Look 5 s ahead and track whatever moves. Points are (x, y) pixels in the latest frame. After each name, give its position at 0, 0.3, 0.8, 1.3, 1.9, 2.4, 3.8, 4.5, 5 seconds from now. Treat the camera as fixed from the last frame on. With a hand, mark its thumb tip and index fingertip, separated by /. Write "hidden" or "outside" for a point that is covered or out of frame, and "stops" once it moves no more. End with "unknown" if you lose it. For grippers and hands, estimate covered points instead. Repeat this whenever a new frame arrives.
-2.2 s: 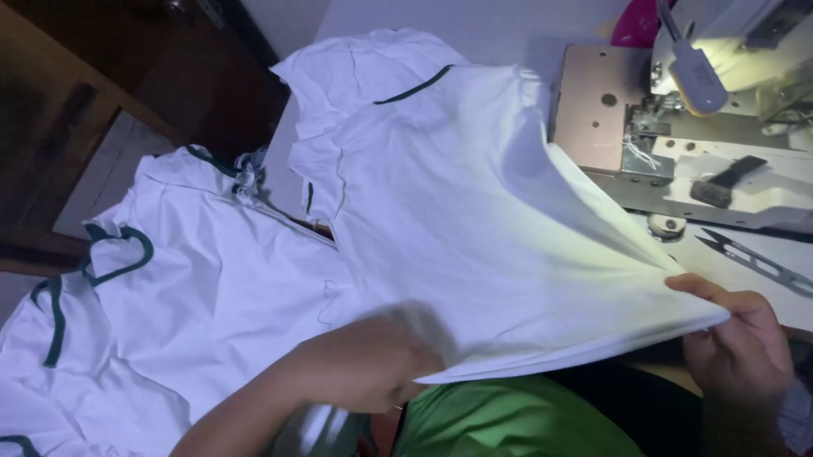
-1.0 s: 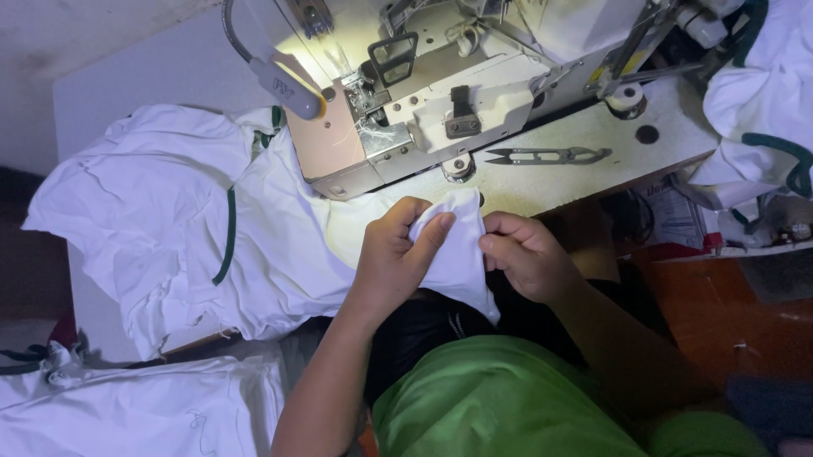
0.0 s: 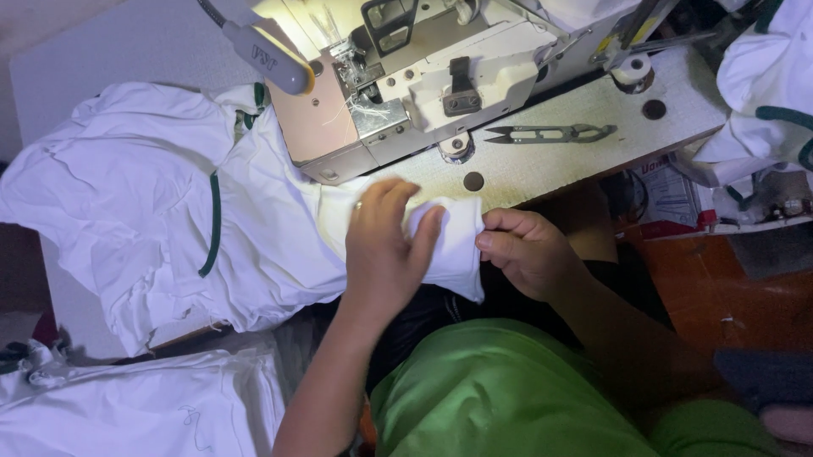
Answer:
white T-shirt with green trim: (324, 231) (319, 235) (318, 252) (343, 286) (352, 275) (356, 267) (317, 183) (325, 183) (328, 181)
left hand: (438, 207)/(416, 188) (470, 256)/(452, 241) (393, 313)/(396, 310) (414, 417)/(415, 420) (426, 408)/(423, 410) (424, 380)/(409, 404) (302, 38)/(310, 53) (298, 55)/(303, 56) (288, 43)/(293, 37)
right hand: (468, 238)/(468, 241) (471, 249)/(474, 256) (469, 292)/(457, 284) (476, 396)/(479, 398) (500, 385)/(499, 384) (507, 366)/(494, 354) (378, 144)/(371, 158) (384, 143)/(386, 172) (380, 150)/(378, 165)

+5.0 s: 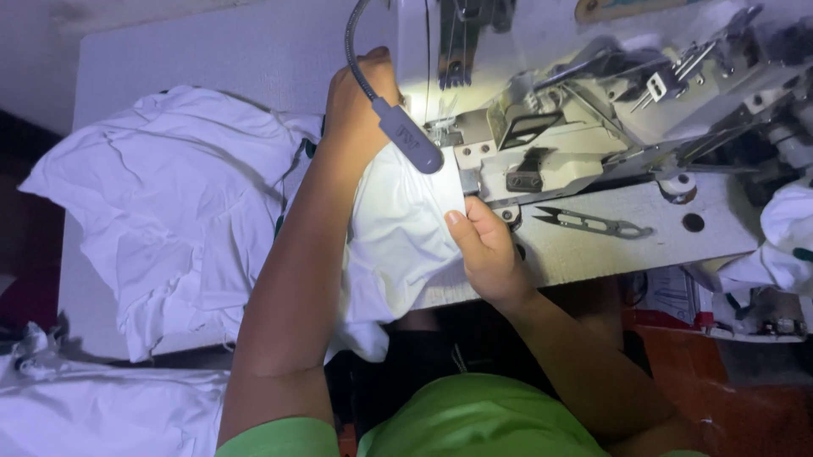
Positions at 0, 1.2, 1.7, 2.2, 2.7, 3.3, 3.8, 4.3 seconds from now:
white T-shirt with green trim: (387, 228) (392, 309) (392, 312) (382, 309) (363, 302) (304, 317) (331, 273) (361, 293)
left hand: (376, 93)/(384, 90) outside outside/(443, 448) (436, 456)/(427, 430) (423, 411)/(427, 388) (222, 347)/(246, 339) outside/(325, 450) (461, 396)/(468, 391)
right hand: (452, 214)/(444, 226) (459, 362)/(431, 335) (460, 385)/(451, 378) (442, 380)/(444, 382) (431, 378)/(431, 380) (286, 314)/(255, 273) (444, 212)/(424, 192) outside/(448, 418)

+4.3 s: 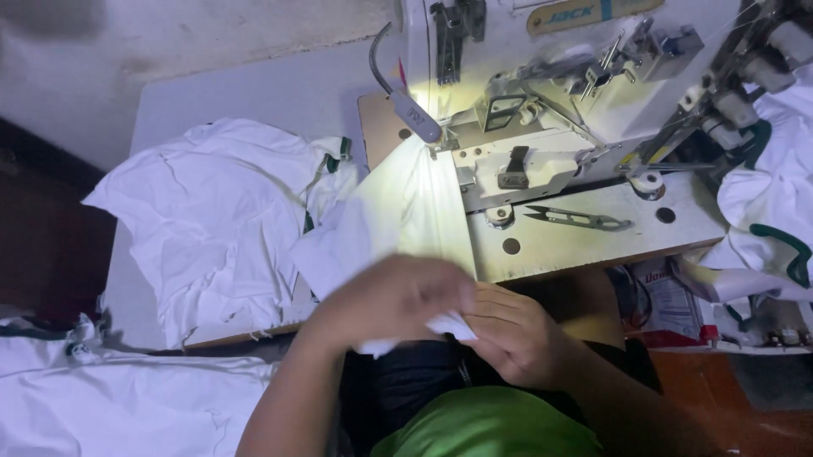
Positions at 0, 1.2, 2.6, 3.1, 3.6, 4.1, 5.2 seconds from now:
white T-shirt with green trim: (387, 222) (368, 165) (379, 178) (379, 186) (386, 185) (394, 186) (387, 245)
left hand: (466, 296)/(472, 304) (410, 250)/(401, 249) (365, 215)/(361, 211) (369, 225)/(394, 219) (431, 277)/(449, 266) (378, 133)/(372, 116) (420, 397)/(410, 402)
right hand: (465, 344)/(457, 325) (429, 198)/(421, 199) (433, 189)/(429, 193) (438, 188)/(433, 192) (447, 272)/(442, 271) (446, 225)/(439, 226) (468, 228)/(441, 209)

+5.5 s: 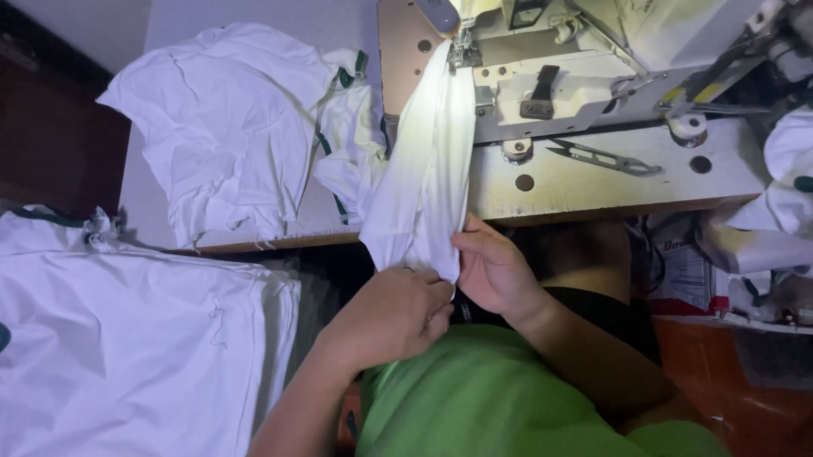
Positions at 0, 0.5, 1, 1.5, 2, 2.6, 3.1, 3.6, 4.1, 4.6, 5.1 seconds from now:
white T-shirt with green trim: (406, 171) (409, 164) (398, 167) (394, 166) (391, 160) (351, 114) (380, 81) (367, 124) (412, 128) (405, 99) (383, 90)
left hand: (449, 311)/(436, 317) (438, 238)/(437, 252) (426, 287)/(415, 286) (435, 291)/(420, 275) (426, 260)/(424, 244) (308, 69)/(318, 85) (350, 92)/(341, 123) (450, 253)/(453, 263) (418, 63)/(402, 47) (410, 43)/(401, 52) (253, 132)/(254, 129)
right hand: (455, 238)/(441, 217) (457, 231)/(435, 210) (440, 252)/(432, 251) (438, 255)/(435, 253) (437, 251)/(431, 249) (333, 151)/(310, 132) (456, 96)/(452, 45) (447, 256)/(452, 270) (460, 196)/(445, 195) (454, 129)/(439, 129) (462, 109)/(451, 112)

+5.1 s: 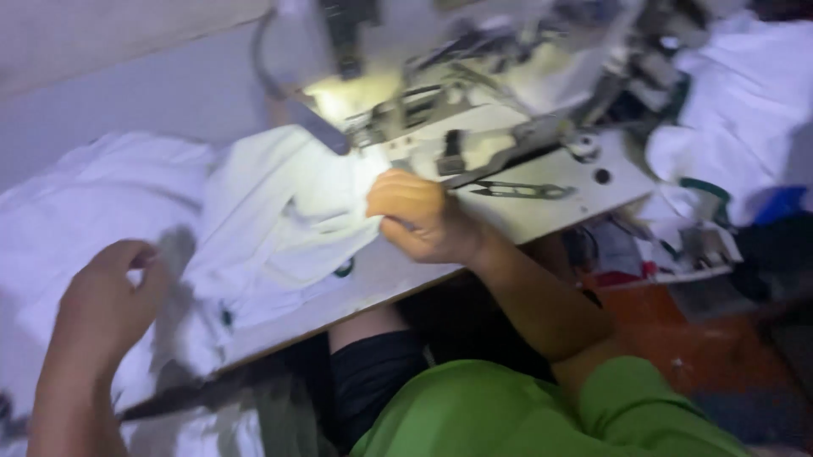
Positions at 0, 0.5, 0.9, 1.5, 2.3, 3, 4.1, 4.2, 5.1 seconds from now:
white T-shirt with green trim: (292, 216) (293, 219) (253, 235) (284, 216) (243, 275) (342, 290) (308, 176) (305, 171) (317, 294)
left hand: (157, 269)/(158, 260) (202, 284)/(210, 256) (180, 307)/(192, 286) (244, 274)/(243, 272) (108, 406)/(129, 393) (332, 202)/(314, 184) (254, 83)/(263, 76) (238, 71)/(241, 61) (301, 236)/(255, 201)
right hand: (380, 213)/(369, 218) (381, 220)/(374, 227) (357, 233)/(350, 242) (357, 232)/(356, 243) (368, 228)/(368, 233) (420, 430)/(418, 430) (354, 206)/(362, 214) (352, 199)/(360, 207) (380, 380)/(370, 374)

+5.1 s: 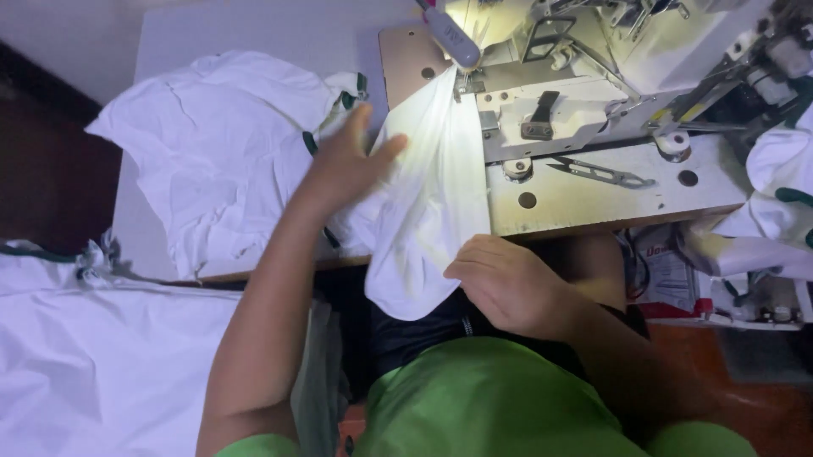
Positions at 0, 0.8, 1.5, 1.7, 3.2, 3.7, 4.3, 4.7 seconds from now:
white T-shirt with green trim: (413, 197) (425, 181) (433, 142) (432, 134) (399, 89) (400, 110) (378, 108) (399, 139)
left hand: (413, 141)/(370, 112) (435, 90)/(428, 87) (420, 28)/outside (418, 18)/outside (497, 93)/(438, 50) (447, 89)/(441, 66) (340, 59)/(344, 66) (431, 157)/(421, 160)
right hand: (454, 281)/(444, 277) (471, 263)/(460, 264) (474, 168)/(464, 163) (472, 163)/(462, 160) (746, 68)/(730, 62) unknown

